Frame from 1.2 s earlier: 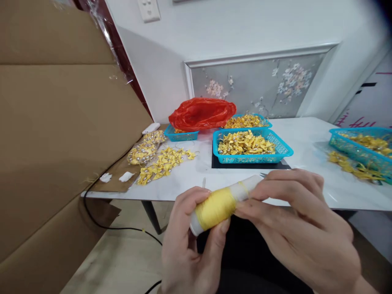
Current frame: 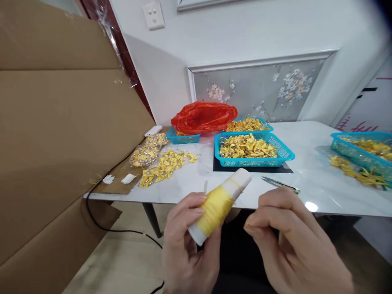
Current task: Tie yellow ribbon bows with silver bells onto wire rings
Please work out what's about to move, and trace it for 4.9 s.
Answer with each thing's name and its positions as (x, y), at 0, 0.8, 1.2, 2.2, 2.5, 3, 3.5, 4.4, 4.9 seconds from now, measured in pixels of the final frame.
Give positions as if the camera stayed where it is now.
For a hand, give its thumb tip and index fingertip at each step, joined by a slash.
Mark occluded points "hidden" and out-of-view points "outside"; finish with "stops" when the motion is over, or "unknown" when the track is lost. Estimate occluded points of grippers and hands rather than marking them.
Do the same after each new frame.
yellow thread spool: (218, 207) (227, 212) (226, 213) (232, 216) (228, 215) (240, 207) (234, 205) (232, 210) (226, 196)
left hand: (207, 220)/(204, 216) (217, 224)/(211, 228) (213, 223)/(217, 231) (216, 241)/(215, 261) (217, 227)/(213, 229) (226, 211)/(243, 210) (230, 223)/(227, 198) (222, 201)/(222, 191) (224, 219)/(227, 193)
right hand: (255, 214)/(252, 230) (259, 198)/(250, 183) (256, 196)/(245, 210) (266, 216)/(254, 226) (268, 205)/(260, 210) (247, 169)/(236, 166) (232, 156)/(231, 170) (238, 168)/(223, 167) (247, 168)/(237, 144)

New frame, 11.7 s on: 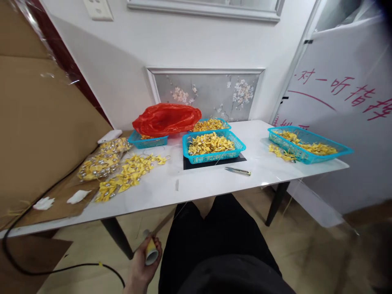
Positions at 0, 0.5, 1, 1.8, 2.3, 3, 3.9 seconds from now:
yellow thread spool: (151, 249) (138, 245) (163, 203) (168, 200) (173, 203) (187, 204) (154, 204)
metal thread snips: (238, 171) (238, 171) (238, 171) (220, 197) (197, 203) (180, 227) (234, 171)
left hand: (150, 231)/(155, 229) (140, 237)/(142, 236) (165, 189)/(175, 191) (147, 195)/(167, 200) (144, 203)/(164, 211) (154, 225)/(173, 227) (124, 201)/(150, 195)

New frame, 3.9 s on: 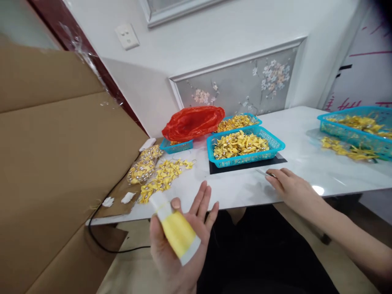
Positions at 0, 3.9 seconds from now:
yellow thread spool: (175, 229) (116, 190)
metal thread snips: (269, 173) (270, 181)
left hand: (152, 212)/(175, 208) (260, 147)/(261, 159)
right hand: (268, 177)/(264, 176) (313, 162)/(297, 172)

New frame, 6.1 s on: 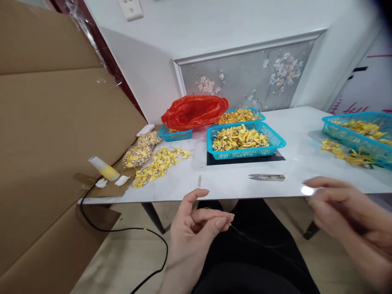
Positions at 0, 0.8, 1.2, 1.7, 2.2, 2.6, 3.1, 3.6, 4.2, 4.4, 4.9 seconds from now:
length of yellow thread: (240, 232) (222, 216) (231, 212) (229, 217) (227, 219) (224, 220) (225, 225) (227, 227) (225, 227) (224, 226) (223, 230)
left hand: (227, 213)/(208, 195) (227, 223)/(218, 193) (228, 221)/(215, 190) (234, 217)/(231, 216) (222, 209)/(225, 216) (217, 215)/(222, 212) (217, 228)/(227, 228) (222, 226)/(229, 227) (221, 229)/(225, 229) (215, 225)/(224, 228) (221, 233)/(224, 233)
right hand: (312, 203)/(310, 203) (238, 214)/(220, 220) (235, 208)/(237, 223) (237, 217)/(239, 230) (239, 207)/(228, 205) (232, 220)/(227, 236) (242, 227)/(227, 228) (240, 225)/(229, 235) (242, 231)/(228, 232) (239, 226)/(228, 229) (238, 233)/(226, 231)

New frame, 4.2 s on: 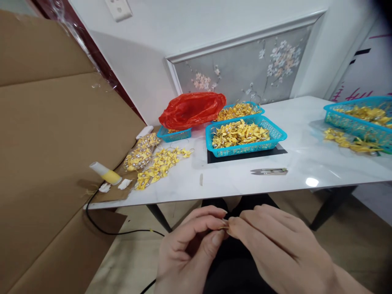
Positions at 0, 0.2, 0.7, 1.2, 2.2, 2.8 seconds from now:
left hand: (223, 229)/(226, 230) (215, 226)/(225, 229) (222, 233)/(225, 233) (218, 225)/(223, 228) (213, 228)/(223, 228) (221, 232)/(230, 242)
right hand: (243, 231)/(229, 232) (240, 226)/(229, 229) (239, 233)/(227, 231) (233, 233)/(223, 234) (246, 234)/(231, 234) (239, 232)/(230, 238)

